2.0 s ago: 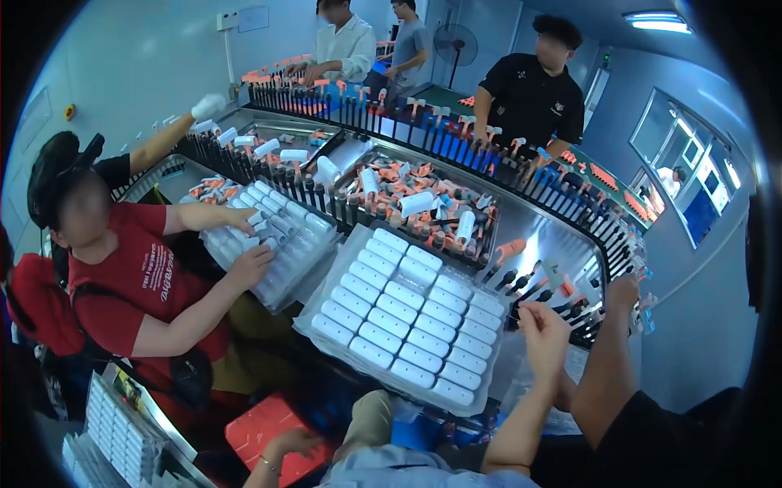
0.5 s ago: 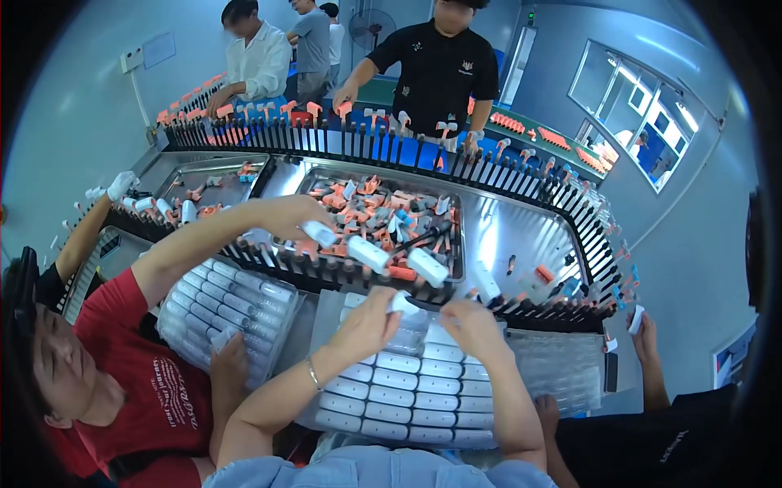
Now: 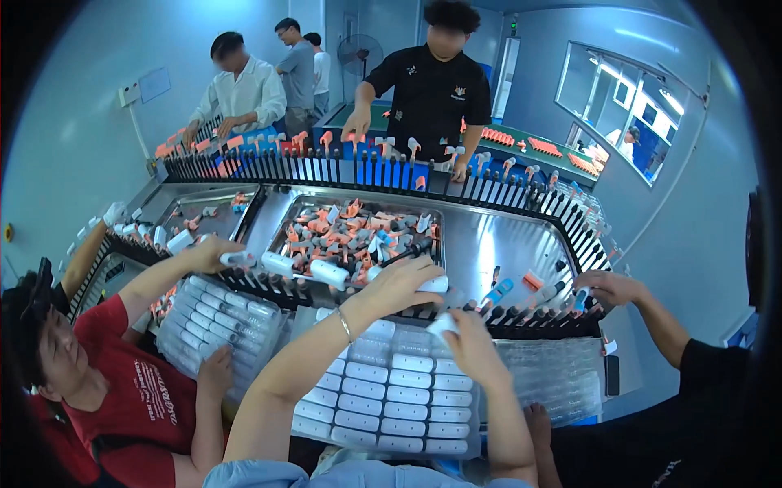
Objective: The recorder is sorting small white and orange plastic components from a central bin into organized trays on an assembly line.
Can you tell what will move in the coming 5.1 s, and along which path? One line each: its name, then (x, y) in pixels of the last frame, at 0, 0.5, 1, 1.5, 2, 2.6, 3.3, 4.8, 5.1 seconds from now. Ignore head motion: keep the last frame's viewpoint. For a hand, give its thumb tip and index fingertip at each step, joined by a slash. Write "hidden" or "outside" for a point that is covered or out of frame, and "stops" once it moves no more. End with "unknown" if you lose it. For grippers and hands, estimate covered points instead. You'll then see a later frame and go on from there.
white plastic shell: (433, 284) (401, 283) (330, 262) (266, 259) hidden hidden hidden hidden hidden
white plastic shell: (442, 327) (446, 287) (372, 271) (372, 271) hidden hidden hidden hidden hidden
white plastic shell: (376, 328) (376, 328) (376, 328) (382, 329) (435, 275) (368, 267) (326, 268) hidden hidden
white plastic shell: hidden hidden hidden (407, 361) (436, 348) (402, 278) (384, 276) hidden hidden
white plastic shell: hidden hidden hidden hidden hidden (348, 322) (352, 320) (362, 279) (362, 279)
white plastic shell: (412, 364) (412, 364) (412, 364) (412, 364) (412, 364) (412, 364) (400, 371) (399, 269) (399, 269)
white plastic shell: hidden hidden hidden hidden hidden hidden (345, 336) (337, 337) (387, 300)
left hand: (436, 301)/(439, 277) (400, 292)/(393, 276) (339, 276)/(329, 255) (375, 337)/(375, 323) (430, 289)/(432, 263) (369, 272)/(362, 253) (350, 322)/(350, 311) (336, 342)/(336, 329) (383, 312)/(377, 291)
right hand: (447, 337)/(452, 314) (445, 283)/(459, 274) (393, 319)/(396, 300) (407, 371)/(407, 355) (442, 350)/(447, 331) (402, 288)/(406, 271) (408, 381)/(411, 370) (435, 323)/(439, 302) (455, 386)/(459, 371)

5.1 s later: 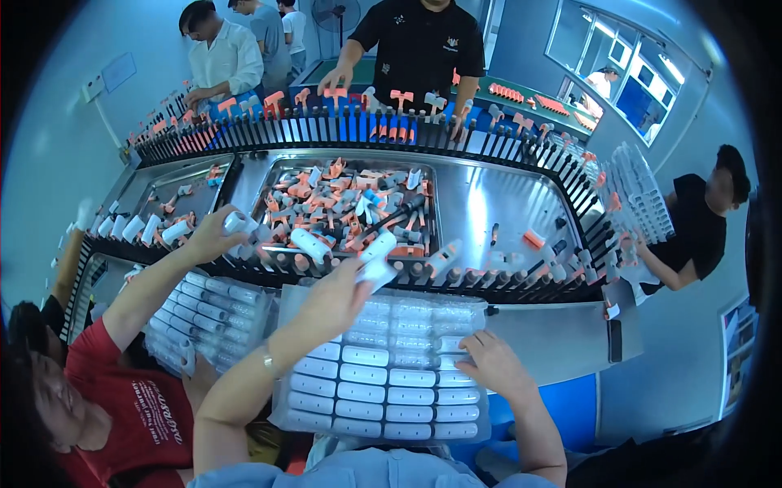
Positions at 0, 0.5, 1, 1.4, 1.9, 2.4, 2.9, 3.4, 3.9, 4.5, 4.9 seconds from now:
white plastic shell: (376, 272) (379, 239) (296, 244) hidden hidden hidden hidden hidden hidden hidden hidden
white plastic shell: (456, 345) (447, 344) (448, 266) (363, 233) (294, 242) hidden hidden hidden hidden hidden hidden
white plastic shell: hidden hidden (324, 335) (329, 332) (346, 239) (305, 242) (237, 241) hidden hidden hidden hidden
white plastic shell: (364, 356) (364, 356) (364, 356) (364, 356) (354, 355) (471, 261) (370, 246) (304, 236) hidden hidden hidden
white plastic shell: hidden hidden (309, 350) (309, 350) (309, 350) (309, 350) (325, 350) (359, 280) (374, 238) (288, 244) (288, 244)
white plastic shell: hidden hidden (450, 347) (450, 347) (450, 347) (450, 347) (452, 347) (453, 346) (468, 302) (346, 235) (300, 243)
white plastic shell: hidden hidden hidden hidden hidden (317, 371) (317, 371) (317, 371) (317, 371) (325, 370) (346, 331)
white plastic shell: hidden hidden hidden hidden hidden (361, 376) (361, 376) (361, 376) (361, 376) (361, 376) (385, 363)
left hand: (372, 288)/(362, 264) (380, 251)/(366, 232) (317, 332)/(317, 320) (320, 340)/(321, 323) (354, 249)/(333, 231) (306, 249)/(289, 224) (328, 361)/(330, 344) (363, 291)/(348, 270) (379, 244)/(364, 238) (325, 363)/(323, 352) (351, 345)/(348, 321)
right hand: (461, 366)/(464, 349) (448, 372)/(450, 352) (445, 257)/(460, 251) (359, 247)/(374, 228) (364, 363)/(370, 353) (477, 264)/(485, 251) (394, 270)/(399, 241) (449, 360)/(453, 347) (460, 309)/(476, 293) (343, 266)/(353, 231) (423, 387)/(427, 374)

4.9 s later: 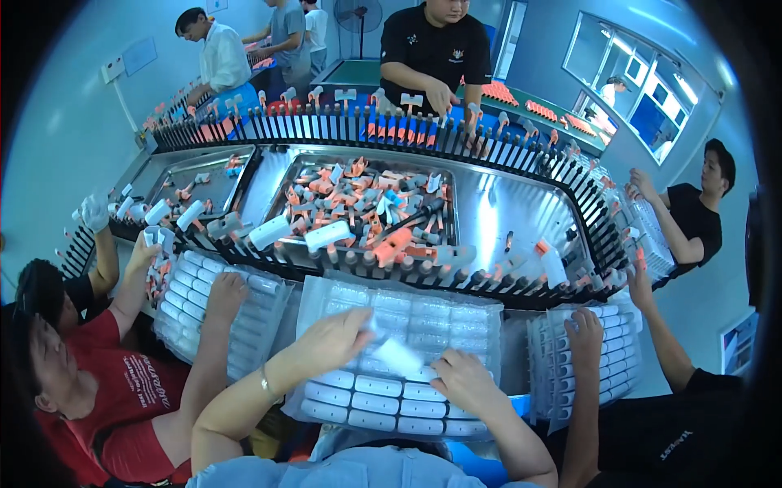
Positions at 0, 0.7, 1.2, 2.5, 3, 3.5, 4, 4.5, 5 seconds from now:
white plastic shell: (367, 325) (373, 230) (290, 221) hidden hidden hidden hidden hidden hidden
white plastic shell: (400, 357) (457, 309) (450, 310) (458, 243) (430, 243) (337, 238) (283, 228) hidden hidden
white plastic shell: (435, 370) (456, 294) (463, 298) (356, 333) (324, 319) (300, 298) (368, 263) hidden hidden
white plastic shell: (424, 392) (424, 392) (424, 392) (424, 392) (424, 392) (424, 392) (419, 377) (418, 380) (460, 247)
left hand: (371, 338)/(370, 315) (382, 245)/(373, 225) (306, 224)/(288, 219) (352, 316)/(362, 311) (323, 301)/(332, 296) (298, 281)/(306, 275) (361, 243)/(355, 245) (348, 225)/(339, 212) (336, 271)/(331, 262)
right hand: (434, 382)/(440, 370) (464, 321)/(468, 302) (462, 323)/(469, 305) (471, 254)/(477, 234) (443, 259)/(444, 238) (350, 251)/(348, 232) (399, 366)/(406, 360) (414, 391)/(420, 378) (461, 250)/(465, 237)

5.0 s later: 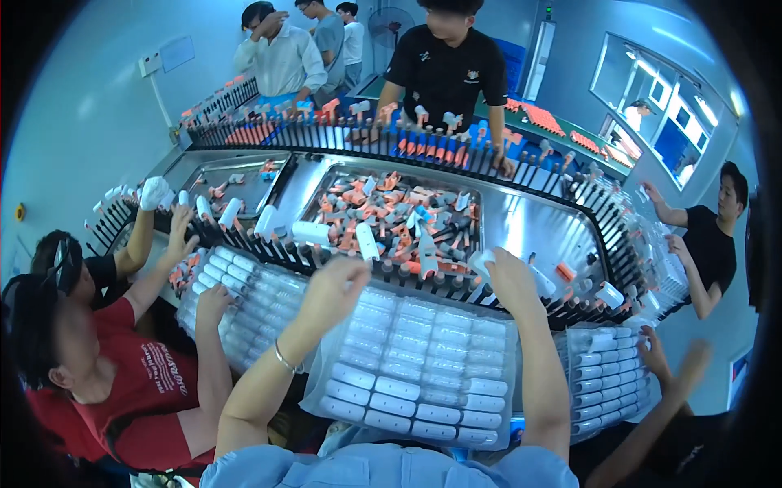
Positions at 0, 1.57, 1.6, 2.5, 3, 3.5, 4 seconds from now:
white plastic shell: (485, 265) (531, 278) (529, 280) hidden hidden hidden hidden
white plastic shell: (397, 389) (399, 243) (400, 243) hidden hidden hidden hidden
white plastic shell: (484, 404) (484, 404) (484, 404) (484, 404) (484, 396) (501, 333) (593, 289)
white plastic shell: (437, 415) (437, 415) (437, 415) (437, 415) (448, 411) (451, 408) (409, 361)
left hand: (365, 278)/(362, 269) (410, 253)/(399, 230) (408, 252)/(397, 226) (419, 420)/(415, 409) (443, 422)/(443, 407) (449, 415)/(448, 399) (421, 368)/(415, 352)
right hand: (485, 268)/(490, 256) (540, 284)/(539, 265) (537, 287)/(535, 267) (480, 364)/(482, 357) (492, 404)/(496, 389) (499, 344)/(509, 323) (587, 286)/(602, 283)

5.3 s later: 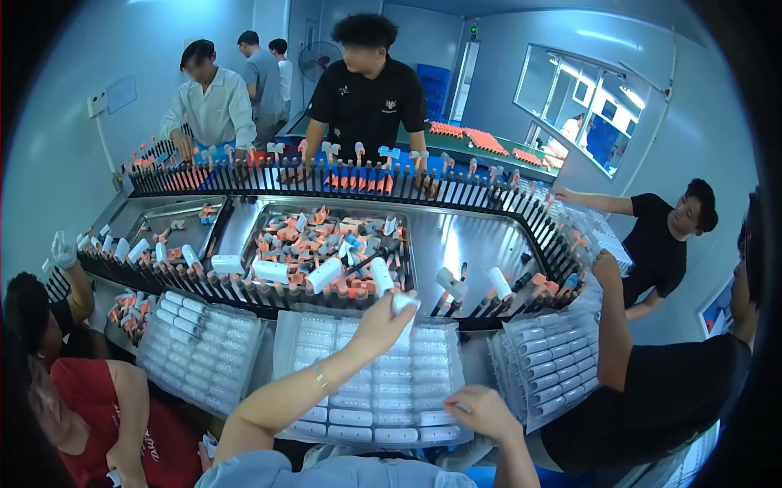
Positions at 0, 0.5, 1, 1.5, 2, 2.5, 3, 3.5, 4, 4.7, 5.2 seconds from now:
white plastic shell: (403, 304) (387, 262) (321, 271) (282, 258) hidden hidden hidden hidden hidden hidden hidden
white plastic shell: (437, 417) (434, 417) (431, 419) (454, 350) (403, 272) (388, 272) hidden hidden hidden hidden hidden
white plastic shell: (306, 394) (306, 394) (306, 394) (306, 394) (306, 394) (308, 397) (425, 300) (391, 267) (337, 269) hidden hidden
white plastic shell: (351, 417) (351, 417) (351, 417) (351, 417) (351, 417) (351, 417) (349, 414) (441, 356) (483, 273) (404, 272) hidden
left hand: (412, 307)/(401, 305) (395, 275)/(390, 251) (327, 280)/(330, 256) (290, 263)/(277, 255) (272, 332)/(269, 321) (312, 406)/(311, 391) (429, 312)/(427, 287) (397, 275)/(384, 262) (339, 274)/(328, 249) (315, 411)/(357, 362) (326, 424)/(377, 337)
right hand: (450, 408)/(450, 400) (440, 425)/(439, 409) (442, 427)/(440, 412) (462, 366)/(465, 342) (402, 265)/(414, 263) (352, 379)/(351, 366) (358, 420)/(359, 410) (437, 364)/(449, 346) (474, 273)/(487, 273) (397, 278)/(411, 267) (418, 346)/(418, 337)

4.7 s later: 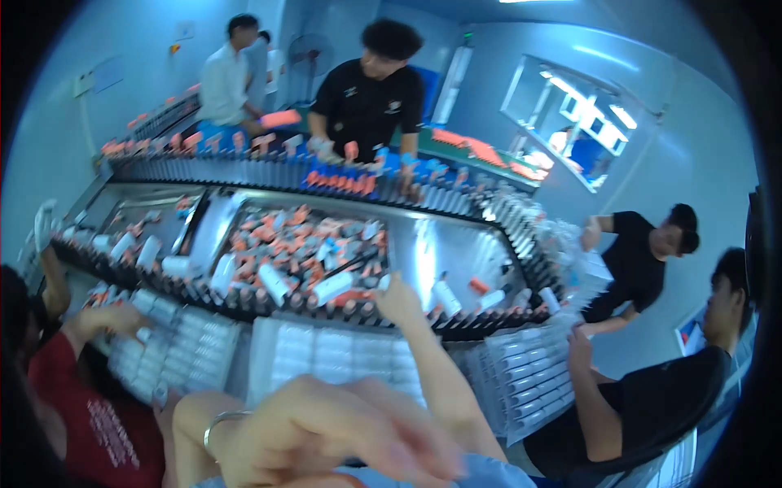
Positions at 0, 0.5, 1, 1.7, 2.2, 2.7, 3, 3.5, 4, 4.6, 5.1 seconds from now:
white plastic shell: (420, 449) (420, 449) (415, 450) (495, 292) (456, 293) hidden hidden hidden hidden hidden hidden
white plastic shell: (375, 452) (375, 452) (381, 450) (369, 430) (343, 360) (355, 375) (354, 374) (428, 300) (406, 281) hidden hidden
white plastic shell: (327, 451) (327, 451) (327, 451) (327, 451) (327, 451) (327, 451) (326, 451) (337, 430) (394, 421) (537, 303) (504, 277)
left hand: outside/(377, 454) outside/(439, 474) (377, 450)/(377, 444) (367, 443)/(372, 422) (351, 367)/(352, 351) (369, 373)/(367, 359) (368, 371)/(366, 360) (446, 300)/(430, 294) (419, 297)/(408, 284) (313, 385)/(313, 370) (293, 441)/(289, 422)
right hand: (377, 289)/(392, 277) (400, 365)/(400, 356) (416, 458)/(414, 440) (490, 292)/(490, 297) (437, 311)/(457, 292) (388, 451)/(388, 443) (335, 457)/(340, 452) (342, 444)/(338, 417) (391, 428)/(395, 402) (530, 302)/(545, 296) (487, 280)/(502, 269)

